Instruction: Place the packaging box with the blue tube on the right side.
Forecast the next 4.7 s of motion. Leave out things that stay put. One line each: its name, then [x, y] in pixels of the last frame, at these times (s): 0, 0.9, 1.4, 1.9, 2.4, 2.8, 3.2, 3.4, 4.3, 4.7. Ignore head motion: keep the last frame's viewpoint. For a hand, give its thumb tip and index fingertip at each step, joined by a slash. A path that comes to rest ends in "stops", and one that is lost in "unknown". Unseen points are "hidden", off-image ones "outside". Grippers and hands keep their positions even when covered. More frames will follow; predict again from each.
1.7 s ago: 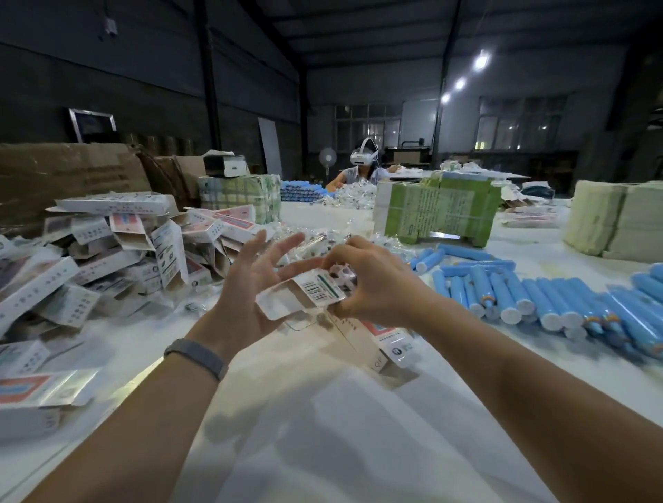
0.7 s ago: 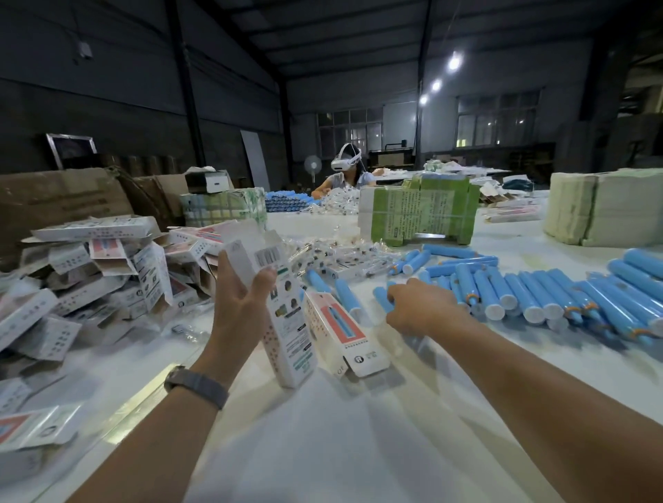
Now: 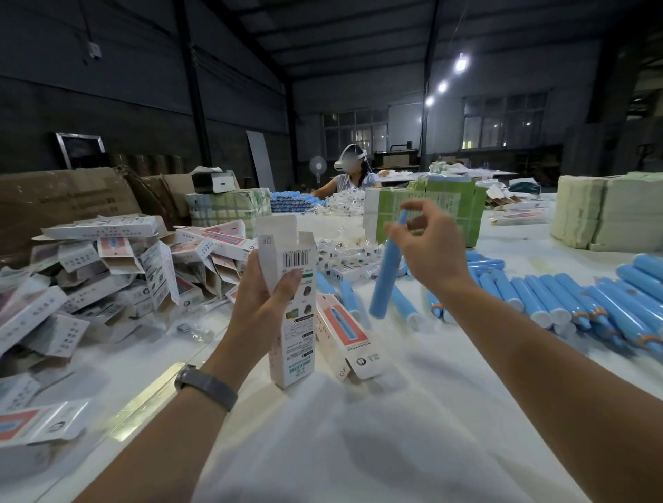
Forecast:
white printed packaging box: [292, 311] [298, 311] [290, 311] [252, 304] [253, 306] [252, 299] [258, 298] [270, 294] [280, 295] [286, 307]
blue tube: [387, 270] [336, 212] hidden hidden hidden hidden hidden hidden hidden hidden
plastic-wrapped brush head: hidden hidden hidden hidden hidden [298, 255] [297, 213] [289, 225] hidden hidden
left hand: [297, 269]/[291, 250] [314, 275]/[300, 269] [306, 274]/[292, 261] [254, 263]/[239, 253] [256, 265]/[243, 258] [257, 265]/[242, 257] [271, 273]/[253, 263] [281, 276]/[265, 262] [295, 278]/[277, 264] [294, 271]/[279, 257]
right hand: [385, 222]/[397, 206] [363, 159]/[389, 148] [313, 231]/[308, 224] [298, 281]/[289, 272] [305, 273]/[302, 282] [309, 249]/[314, 253] [332, 202]/[337, 214] [311, 217]/[316, 222] [298, 251]/[296, 254] [297, 244]/[298, 218]

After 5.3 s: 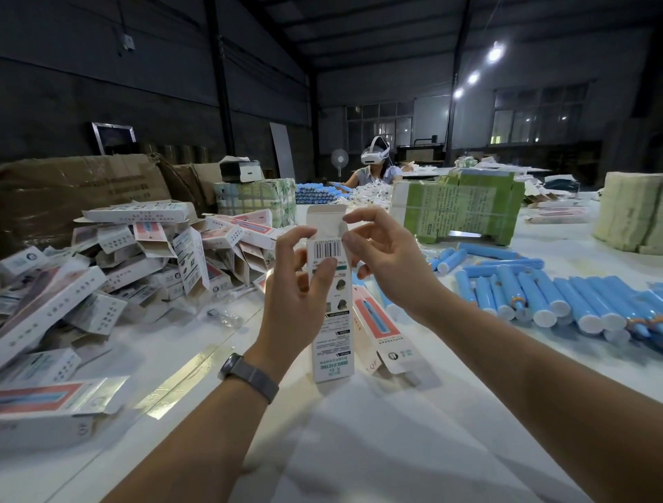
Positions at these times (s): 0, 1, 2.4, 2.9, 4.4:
left hand: [334, 254]/[320, 230] [328, 253]/[315, 232] [346, 261]/[335, 227] [348, 261]/[340, 229] [360, 275]/[329, 234]
right hand: [343, 231]/[345, 223] [339, 246]/[336, 229] [333, 230]/[335, 234] [336, 232]/[341, 236] [335, 251]/[337, 252]

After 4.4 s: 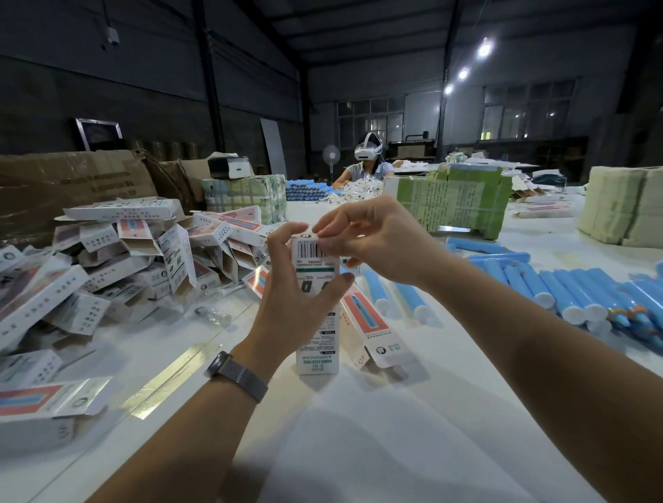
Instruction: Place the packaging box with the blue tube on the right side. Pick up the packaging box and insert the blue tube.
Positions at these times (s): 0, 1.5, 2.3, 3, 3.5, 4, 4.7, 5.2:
white printed packaging box: [177, 257] [177, 257] [177, 257] [177, 257] [273, 232] [294, 277] [291, 300] [282, 271]
blue tube: [411, 300] [411, 300] [411, 300] [411, 300] [411, 300] [407, 295] [401, 289] [349, 167]

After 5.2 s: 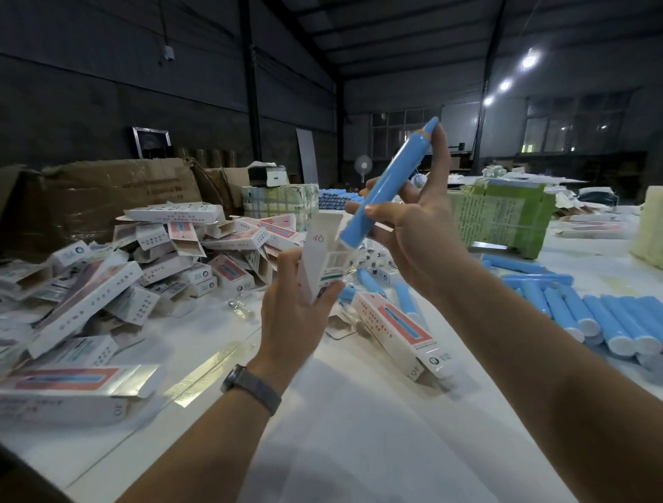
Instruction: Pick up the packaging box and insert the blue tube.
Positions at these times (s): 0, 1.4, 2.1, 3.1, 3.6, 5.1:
white printed packaging box: [320, 280] [325, 284] [308, 269] [295, 262] [298, 263] [319, 272]
blue tube: [388, 184] [347, 212] hidden hidden hidden hidden
left hand: [343, 281]/[308, 257] [338, 280]/[318, 263] [318, 271]/[296, 261] [301, 274]/[289, 255] [304, 273]/[291, 255] [322, 280]/[312, 260]
right hand: [365, 216]/[422, 126] [362, 189]/[369, 150] [343, 224]/[334, 214] [348, 277]/[354, 284] [362, 281]/[362, 288] [387, 208]/[373, 203]

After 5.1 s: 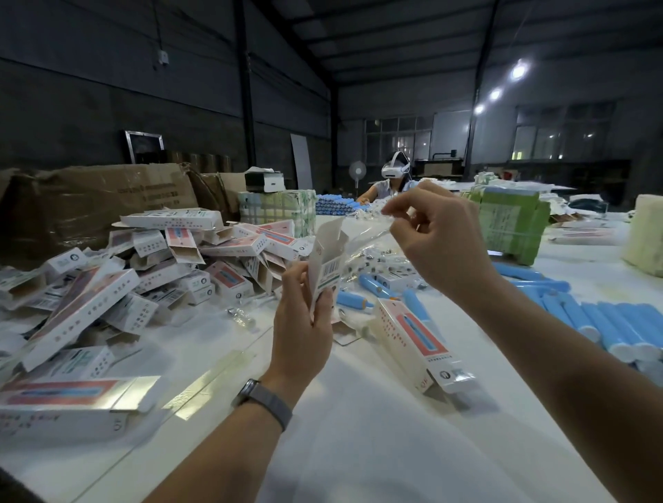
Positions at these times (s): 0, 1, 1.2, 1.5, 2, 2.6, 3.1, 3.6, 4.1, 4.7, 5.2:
white printed packaging box: [324, 280] [337, 292] [336, 287] [340, 305] [336, 313] [337, 316] [338, 318] stops
left hand: [326, 288]/[317, 268] [347, 297]/[336, 276] [341, 293]/[325, 267] [338, 291]/[328, 245] [315, 269]/[328, 251] [314, 270]/[324, 250] [318, 267]/[328, 249] [322, 267]/[333, 255] [324, 262]/[330, 262] [325, 264]/[327, 241] [326, 265]/[333, 254]
right hand: [393, 216]/[380, 211] [350, 251]/[342, 245] [348, 268]/[333, 239] [342, 268]/[355, 212] [341, 270]/[345, 245] [342, 273]/[347, 256] [345, 272]/[340, 258] [341, 269]/[338, 257] [335, 264]/[337, 261] [339, 249]/[343, 252] [338, 255]/[341, 258]

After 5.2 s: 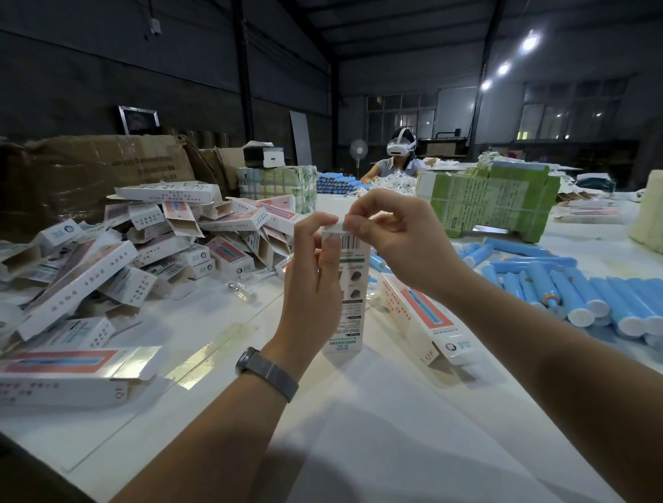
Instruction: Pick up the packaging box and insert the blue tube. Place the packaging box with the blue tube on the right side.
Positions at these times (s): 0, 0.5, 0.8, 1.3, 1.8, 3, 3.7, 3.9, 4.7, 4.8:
right hand: [344, 223]/[347, 225] [342, 240]/[352, 225] [344, 240]/[353, 232] [327, 273]/[344, 207] unknown

